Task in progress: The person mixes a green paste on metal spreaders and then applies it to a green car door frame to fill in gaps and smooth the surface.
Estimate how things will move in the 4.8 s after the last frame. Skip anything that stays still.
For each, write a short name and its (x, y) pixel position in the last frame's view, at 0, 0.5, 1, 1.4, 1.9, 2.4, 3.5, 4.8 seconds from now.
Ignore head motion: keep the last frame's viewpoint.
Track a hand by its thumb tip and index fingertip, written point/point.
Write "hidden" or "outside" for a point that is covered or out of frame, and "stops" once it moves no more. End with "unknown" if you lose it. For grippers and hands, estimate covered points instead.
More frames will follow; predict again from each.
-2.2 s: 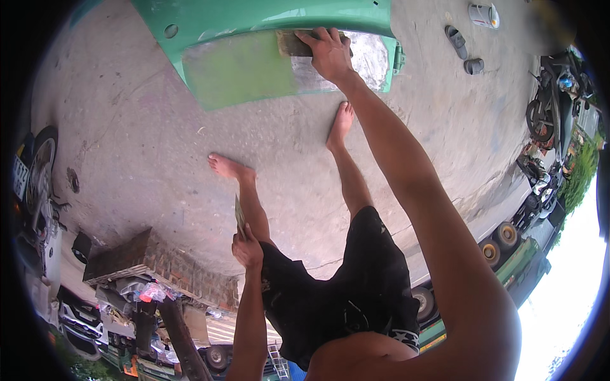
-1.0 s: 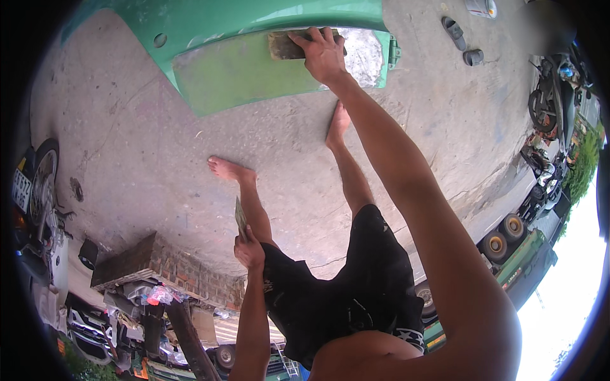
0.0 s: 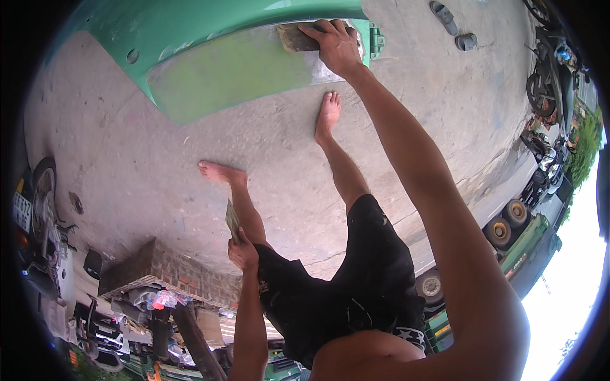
rounded brown-stained metal spreader: (314, 37) (310, 58) (320, 73) (235, 44) (262, 116) (296, 34) (360, 81) (353, 82)
rectangular grey metal spreader: (234, 222) (233, 220) (235, 220) (233, 221) (203, 202) (241, 145) (301, 168) (252, 167)
left hand: (240, 228)/(240, 238) (240, 225)/(240, 238) (241, 227)/(239, 231) (239, 230)/(239, 232) (209, 207)/(210, 201) (199, 152)/(206, 125) (303, 185)/(291, 190) (251, 175)/(248, 173)
right hand: (326, 43)/(302, 26) (322, 67)/(296, 49) (330, 81)/(301, 66) (248, 49)/(221, 37) (279, 127)/(255, 111) (288, 75)/(297, 63) (364, 77)/(351, 70) (356, 88)/(339, 76)

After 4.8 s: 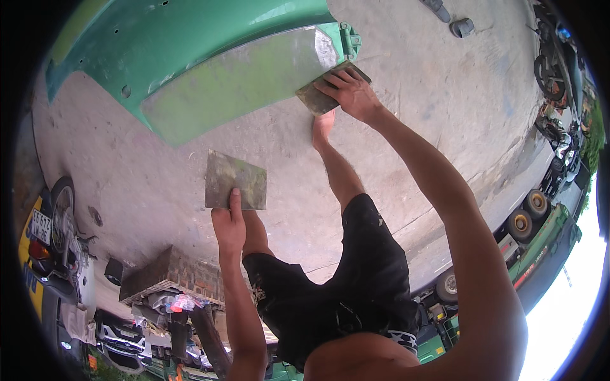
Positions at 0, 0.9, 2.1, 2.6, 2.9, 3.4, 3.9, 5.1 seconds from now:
rounded brown-stained metal spreader: (333, 88) (334, 92) (342, 104) (320, 40) (323, 49) (331, 104) (324, 40) (288, 47)
rectangular grey metal spreader: (235, 182) (239, 161) (294, 176) (265, 178) (272, 178) (261, 186) (257, 189) (243, 200)
left hand: (233, 190)/(234, 187) (234, 169)/(239, 167) (298, 176)/(284, 179) (267, 173)/(261, 188) (276, 173)/(268, 180) (263, 182)/(258, 192) (257, 185)/(255, 198) (241, 197)/(243, 210)
right hand: (336, 93)/(317, 84) (339, 98)/(317, 86) (345, 101)/(334, 97) (324, 43)/(308, 32) (333, 54)/(313, 38) (333, 115)/(322, 96) (331, 43)/(314, 30) (296, 52)/(278, 40)

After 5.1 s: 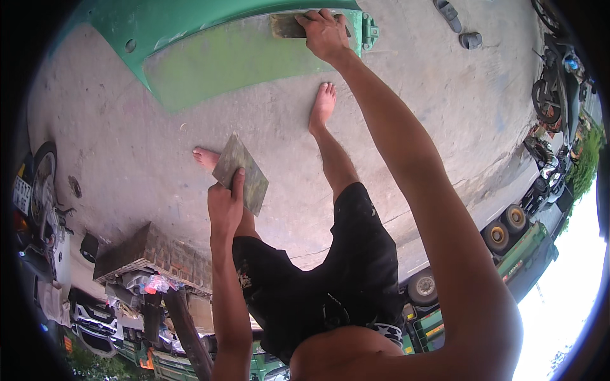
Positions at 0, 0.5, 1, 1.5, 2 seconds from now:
rounded brown-stained metal spreader: (308, 26) (344, 47) (337, 33) (353, 63) (306, 133)
rectangular grey metal spreader: (241, 173) (234, 172) (251, 162) (236, 168) (233, 206)
left hand: (240, 169)/(238, 184) (233, 168)/(233, 180) (251, 158)/(247, 171) (241, 161)/(238, 171) (219, 206)/(224, 201)
right hand: (315, 32)/(300, 18) (350, 55)/(332, 38) (344, 40)/(331, 25) (363, 67)/(346, 50) (315, 138)/(305, 126)

